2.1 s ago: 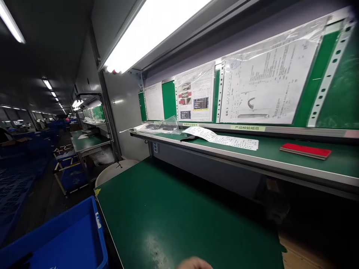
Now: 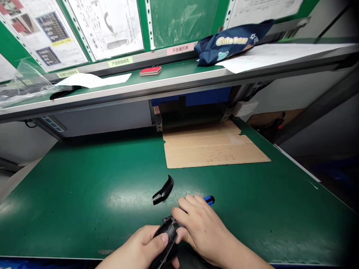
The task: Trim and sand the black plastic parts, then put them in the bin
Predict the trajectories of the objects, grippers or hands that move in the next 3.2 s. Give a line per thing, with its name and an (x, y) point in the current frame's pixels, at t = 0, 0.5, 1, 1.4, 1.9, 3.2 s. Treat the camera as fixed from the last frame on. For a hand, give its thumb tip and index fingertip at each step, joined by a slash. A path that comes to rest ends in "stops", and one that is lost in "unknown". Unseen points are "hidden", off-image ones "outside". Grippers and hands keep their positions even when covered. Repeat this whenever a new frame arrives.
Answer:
long curved black plastic part: (165, 244) (166, 245) (167, 245) (160, 232) (159, 232) (162, 237)
left hand: (172, 230)/(181, 251) (176, 231)/(175, 258) (173, 233)/(179, 246) (160, 212)/(166, 212) (157, 211)/(164, 210) (158, 217)/(162, 213)
right hand: (171, 236)/(181, 224) (171, 229)/(182, 228) (186, 227)/(189, 247) (170, 232)/(174, 222) (169, 222)/(179, 220) (172, 231)/(182, 238)

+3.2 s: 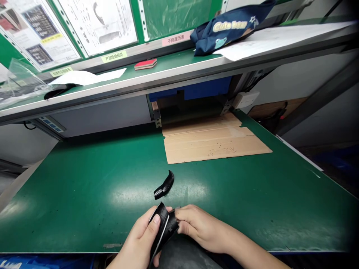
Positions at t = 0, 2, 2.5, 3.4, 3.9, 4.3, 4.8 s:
blue craft knife: hidden hidden hidden (206, 225) (185, 193) (184, 190) (183, 187)
long curved black plastic part: (163, 230) outside outside hidden hidden hidden hidden
curved black plastic part: hidden hidden hidden (143, 230) (126, 220) (138, 210) (140, 207)
right hand: (173, 224)/(183, 230) outside outside (164, 252)/(165, 220) (147, 219)/(161, 217) (155, 215)/(168, 217) (158, 222)/(162, 207)

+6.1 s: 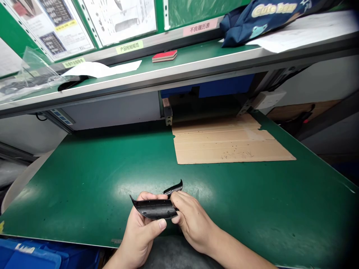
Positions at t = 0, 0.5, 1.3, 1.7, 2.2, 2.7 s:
blue craft knife: (213, 191) (217, 190) (221, 202) (223, 209) (223, 210) hidden
small curved black plastic part: (174, 188) (174, 188) (176, 195) (163, 209) (164, 216) (165, 216)
curved black plastic part: (154, 208) (148, 205) (162, 200) (145, 222) (146, 230) (147, 228)
left hand: (163, 221)/(154, 199) (156, 204)/(154, 199) (171, 195)/(175, 187) (159, 219)/(159, 200) (163, 227)/(160, 207) (162, 225)/(159, 205)
right hand: (176, 217)/(177, 216) (216, 178)/(205, 191) (193, 220)/(189, 205) (181, 222)/(184, 215) (182, 221)/(191, 228) (186, 236)/(193, 236)

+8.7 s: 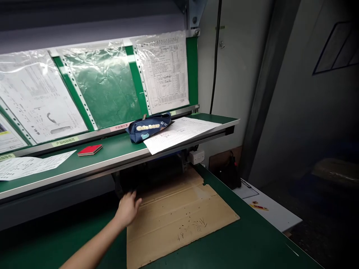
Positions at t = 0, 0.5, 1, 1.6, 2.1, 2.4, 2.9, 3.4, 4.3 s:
left hand: (140, 198)/(136, 190) outside outside outside outside unknown

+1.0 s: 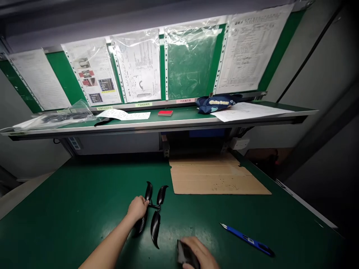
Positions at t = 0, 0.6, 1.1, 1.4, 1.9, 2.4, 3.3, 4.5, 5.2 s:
red and grey sanding pad: (186, 254) (187, 240) (187, 219) (180, 215) (179, 221) (179, 221) (176, 235) (182, 217) (186, 213)
sprue with four black plastic parts: (153, 207) (138, 225) (153, 226) (160, 224) (159, 221) (158, 221) (159, 223) (163, 228) (166, 235)
left hand: (148, 198)/(146, 200) (143, 209)/(153, 211) (159, 212)/(168, 218) (167, 212)/(166, 234) (167, 222)/(164, 239) (168, 224)/(164, 242) (168, 223)/(171, 237) (172, 215)/(179, 228) (172, 220)/(177, 227)
right hand: (186, 255)/(182, 234) (190, 250)/(185, 226) (191, 222)/(186, 220) (191, 219)/(180, 212) (189, 230)/(174, 218) (187, 232)/(173, 221) (187, 231)/(174, 220) (186, 221)/(176, 210) (191, 220)/(184, 210)

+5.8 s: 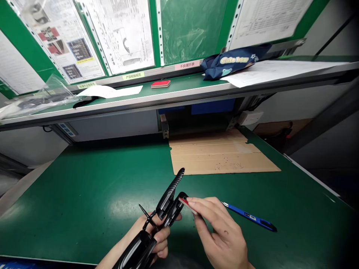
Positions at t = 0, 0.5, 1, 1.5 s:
red and grey sanding pad: (188, 204) (177, 210) (194, 206) (178, 210)
left hand: (167, 212)/(177, 221) (167, 213)/(171, 223) (167, 217)/(178, 221) (162, 213)/(166, 224)
right hand: (197, 215)/(189, 204) (189, 219)/(176, 212) (201, 215)/(196, 205) (188, 217)/(179, 212)

